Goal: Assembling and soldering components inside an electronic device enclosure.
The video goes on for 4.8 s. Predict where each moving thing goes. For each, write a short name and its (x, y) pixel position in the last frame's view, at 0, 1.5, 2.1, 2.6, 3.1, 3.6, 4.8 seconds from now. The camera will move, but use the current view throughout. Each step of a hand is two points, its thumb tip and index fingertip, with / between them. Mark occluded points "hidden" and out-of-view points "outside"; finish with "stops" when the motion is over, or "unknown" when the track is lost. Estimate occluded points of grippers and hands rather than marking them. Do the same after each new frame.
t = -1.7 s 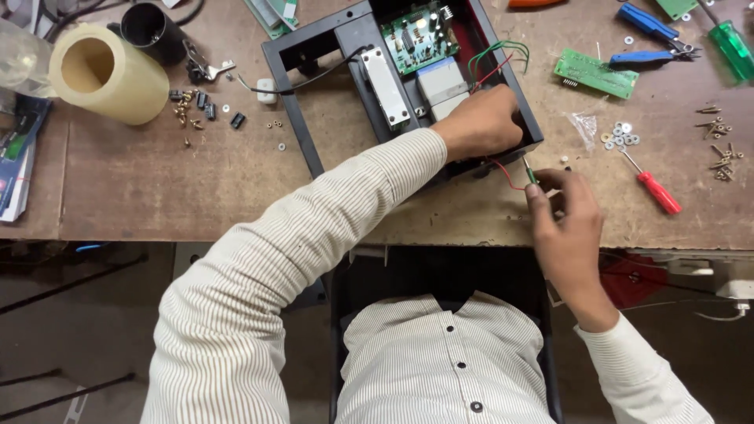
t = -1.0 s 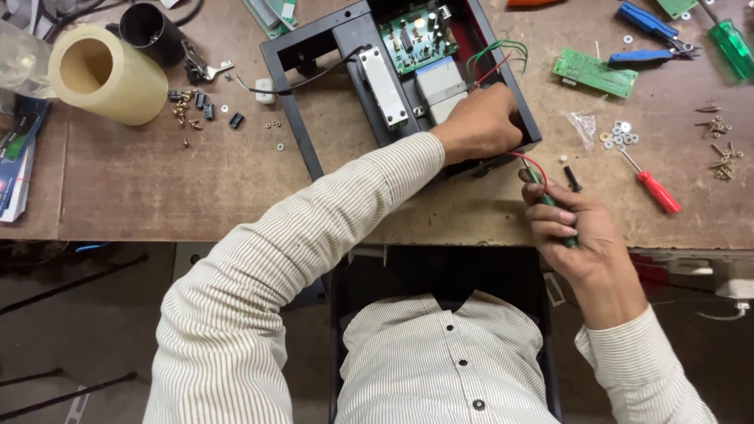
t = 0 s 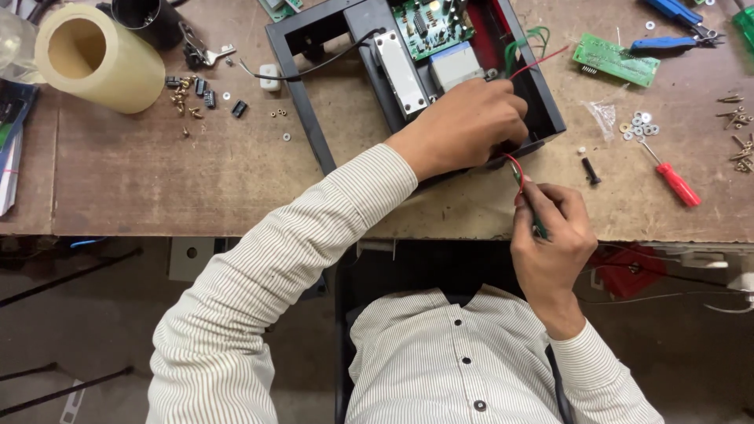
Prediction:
black metal device enclosure: (415, 88) (417, 86) (395, 85) (383, 80) (385, 78) (385, 78) (395, 97)
slim green screwdriver: (529, 207) (544, 213) (651, 85) stops
red-handled crimping tool: hidden hidden hidden hidden hidden (143, 273) (53, 186)
red transformer wires: (514, 163) (520, 177) (517, 161) (451, 159) (464, 160) stops
left hand: (495, 139)/(509, 142) (494, 164)/(507, 154) (479, 152)/(483, 152) (439, 198)/(459, 176) (507, 271)/(505, 216) (160, 263)/(153, 248) (388, 175)/(371, 166)
right hand: (522, 200)/(527, 178) (530, 203)/(528, 188) outside unknown

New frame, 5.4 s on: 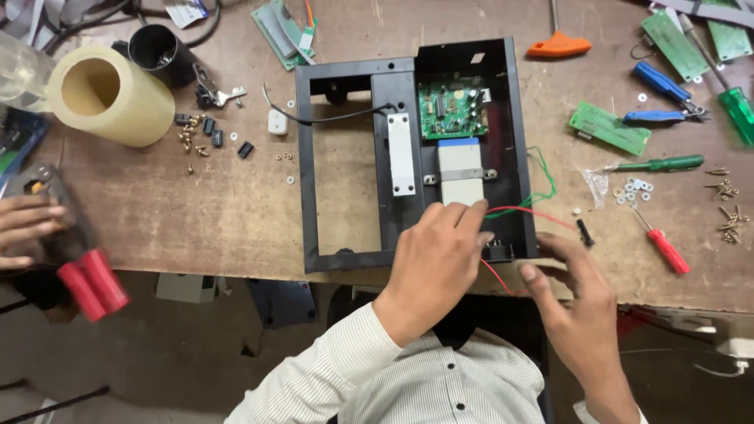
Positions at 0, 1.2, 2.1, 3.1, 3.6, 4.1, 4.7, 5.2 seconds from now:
black metal device enclosure: (412, 159) (407, 149) (407, 149) (441, 145) (441, 170) (435, 171) stops
red transformer wires: (489, 269) (488, 253) (488, 253) (488, 253) (488, 253) (329, 195) (326, 215) (324, 229)
green transformer wires: (528, 200) (528, 200) (528, 200) (528, 200) (528, 200) (528, 200) (429, 210) (474, 193)
left hand: (489, 237)/(489, 199) (426, 341)/(432, 321) (464, 272)/(458, 269) (353, 233)/(356, 216) (337, 220)/(326, 195) (305, 190)/(289, 202) (315, 199)/(316, 187) (324, 224)/(333, 206)
right hand: (528, 263)/(541, 234) (493, 133)/(532, 70) (501, 31)/outside (581, 177)/(586, 175) (548, 231)/(555, 231) (396, 259)/(406, 218) (503, 202)/(504, 186) (418, 207)/(411, 189)

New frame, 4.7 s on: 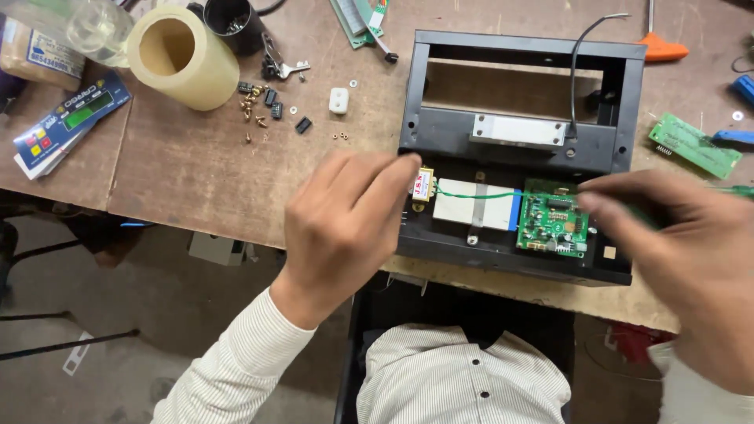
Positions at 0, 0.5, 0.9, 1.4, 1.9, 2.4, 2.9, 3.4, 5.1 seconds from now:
red transformer wires: (387, 189) (381, 204) (399, 185) (409, 159) (433, 106) (419, 137) (414, 152) (425, 119) (433, 144)
green transformer wires: (509, 196) (576, 178) stops
left hand: (394, 166)/(401, 152) (388, 197)/(401, 179) (414, 189)/(416, 175) (401, 116)/(403, 117) (432, 124)/(426, 118) (416, 108)/(408, 107) (418, 115)/(414, 121) (434, 130)/(427, 122) (402, 173)/(419, 166)
right hand: (587, 200)/(589, 183) (493, 192)/(489, 172) (436, 157)/(436, 146) (416, 187)/(428, 177) (460, 139)/(458, 123) (429, 170)/(432, 157) (430, 166)/(430, 140) (433, 138)/(420, 141) unknown

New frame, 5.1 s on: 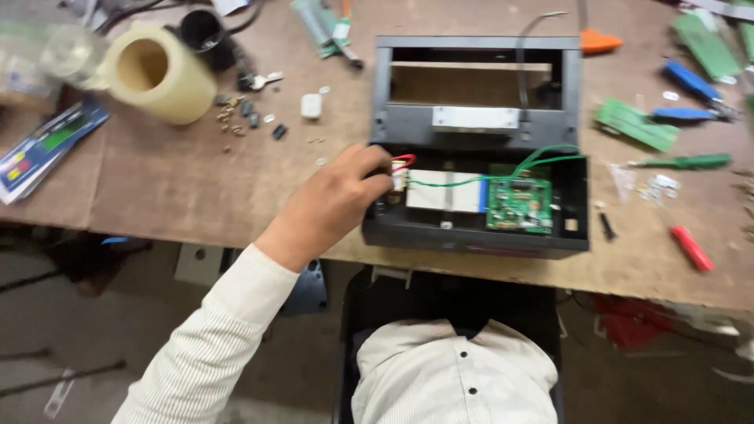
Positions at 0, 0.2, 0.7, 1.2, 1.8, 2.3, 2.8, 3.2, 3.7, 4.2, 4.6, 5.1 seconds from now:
blue soldering iron: hidden hidden hidden (517, 193) (497, 188) (494, 186) (492, 185) (491, 184) (500, 188) (511, 194) (526, 192) (532, 193)
red transformer wires: (403, 160) (398, 167) (382, 170) (389, 177) hidden hidden hidden hidden hidden hidden (397, 181) (396, 181)
left hand: (373, 190)/(388, 182) (374, 206)/(385, 200) (370, 225)/(379, 220) (377, 213)/(381, 211) (389, 214)/(388, 213) (392, 215)/(392, 215) (389, 215)/(391, 215) (392, 218)/(391, 218) (390, 221)/(389, 221) (390, 221)/(389, 219) (386, 217)/(385, 213) (383, 212)/(384, 211)

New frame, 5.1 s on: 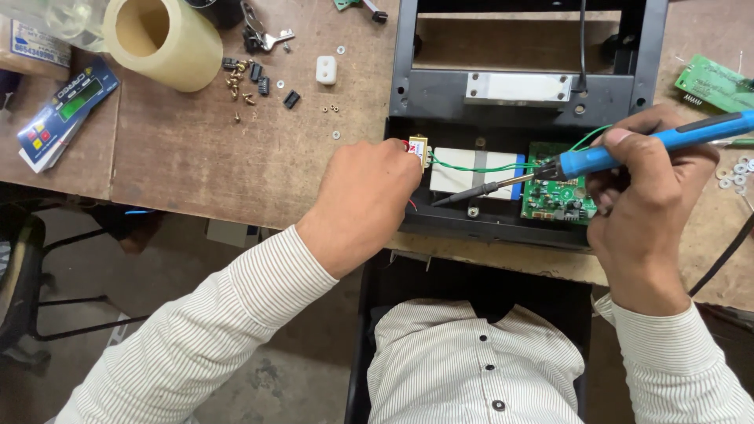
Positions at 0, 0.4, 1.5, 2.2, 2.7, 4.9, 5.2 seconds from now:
blue soldering iron: (574, 164) (574, 159) (541, 141) (541, 140) (535, 139) hidden hidden
red transformer wires: (408, 147) (398, 144) (399, 132) (399, 133) (399, 131) (405, 134) (402, 139)
left hand: (392, 184)/(394, 183) (396, 198)/(401, 189) (389, 175)/(379, 180) (390, 176)/(378, 179) (389, 177)/(377, 176) (404, 184)/(392, 177) (399, 185)/(387, 182)
right hand: (622, 134)/(611, 155) (623, 127)/(615, 144) (577, 108)/(572, 126) (577, 102)/(569, 131) (569, 102)/(564, 130) unknown

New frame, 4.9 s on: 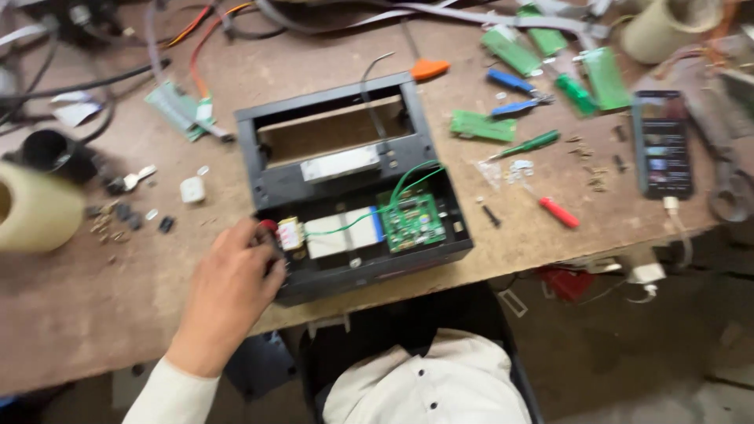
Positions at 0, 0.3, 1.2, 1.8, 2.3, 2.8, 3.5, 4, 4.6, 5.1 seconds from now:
black metal device enclosure: (349, 191) (349, 191) (351, 208) (356, 218) stops
blue soldering iron: hidden hidden hidden hidden hidden hidden hidden hidden (623, 270) (576, 263)
thin solder wire: hidden hidden hidden hidden (327, 352) (367, 377) (417, 257) (438, 260) (332, 332) (334, 328)
red transformer wires: (267, 226) (266, 231) (266, 278) stops
left hand: (279, 266)/(267, 264) (275, 268)/(263, 269) (276, 310)/(263, 283) (297, 346)/(270, 326) (341, 355)/(346, 364) (297, 360)/(313, 354) (419, 273)/(418, 260) (434, 268)/(431, 265) (426, 258)/(416, 258) (425, 260)/(415, 260)

